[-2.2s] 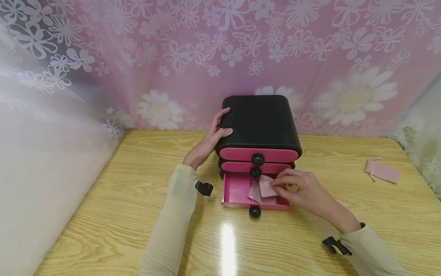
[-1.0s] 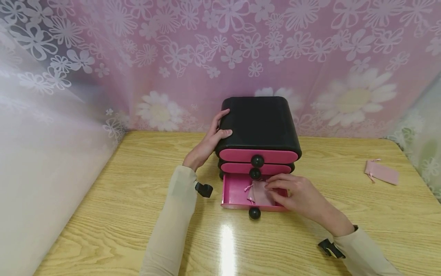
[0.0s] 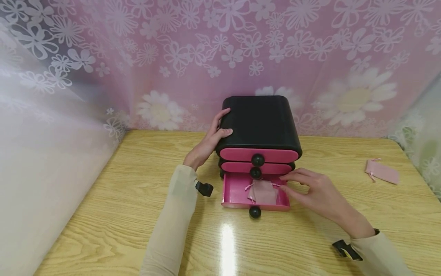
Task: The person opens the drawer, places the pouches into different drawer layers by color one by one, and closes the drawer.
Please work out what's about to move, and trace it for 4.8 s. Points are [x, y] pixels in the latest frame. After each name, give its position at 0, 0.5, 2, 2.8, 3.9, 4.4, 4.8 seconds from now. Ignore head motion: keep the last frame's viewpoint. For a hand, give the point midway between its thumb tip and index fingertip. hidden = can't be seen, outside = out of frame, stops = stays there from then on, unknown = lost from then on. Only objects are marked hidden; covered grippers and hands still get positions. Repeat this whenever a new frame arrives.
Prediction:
right hand: [287, 186] [302, 185] [343, 173] [362, 167] [378, 165] stops

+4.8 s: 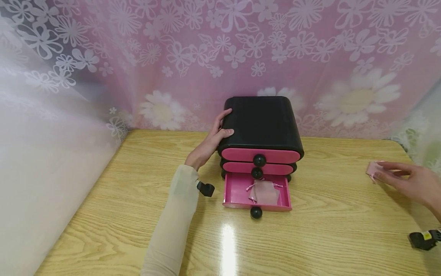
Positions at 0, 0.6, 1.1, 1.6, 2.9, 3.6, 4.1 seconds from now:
pink drawstring pouch: [380, 172] [375, 175] [372, 177] [369, 179] [360, 179] [350, 181] [339, 183]
right hand: [383, 168] [377, 172] [375, 175] [372, 177] [359, 175] [353, 178] [341, 182]

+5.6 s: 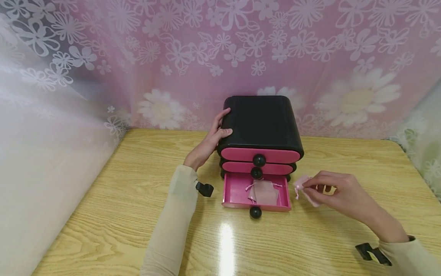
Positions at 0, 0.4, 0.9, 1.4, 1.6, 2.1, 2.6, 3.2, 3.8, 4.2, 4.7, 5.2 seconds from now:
pink drawstring pouch: [307, 190] [299, 190] [291, 190] [284, 190] [281, 191] [273, 190] [268, 189] stops
right hand: [311, 192] [304, 191] [296, 192] [289, 194] [286, 194] [278, 195] [273, 194] [270, 193] [269, 192] [273, 196] [277, 205] [273, 215]

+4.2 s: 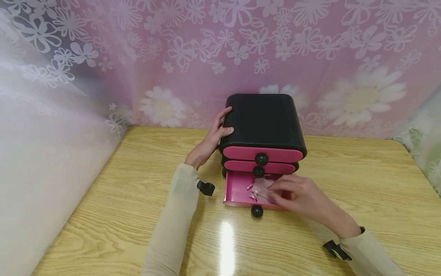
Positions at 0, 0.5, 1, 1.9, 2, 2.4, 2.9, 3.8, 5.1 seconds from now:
pink drawstring pouch: [265, 189] [265, 189] [265, 189] [265, 189] [265, 189] [265, 189] [267, 187] [267, 184] [269, 179]
right hand: [275, 195] [279, 204] [276, 214] [265, 218] [265, 218] [265, 216] [262, 211] [261, 206] [263, 194]

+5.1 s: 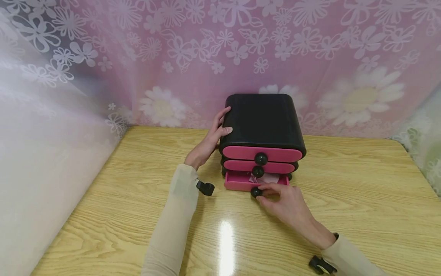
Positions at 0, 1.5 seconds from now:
right hand: [263, 194] [262, 185]

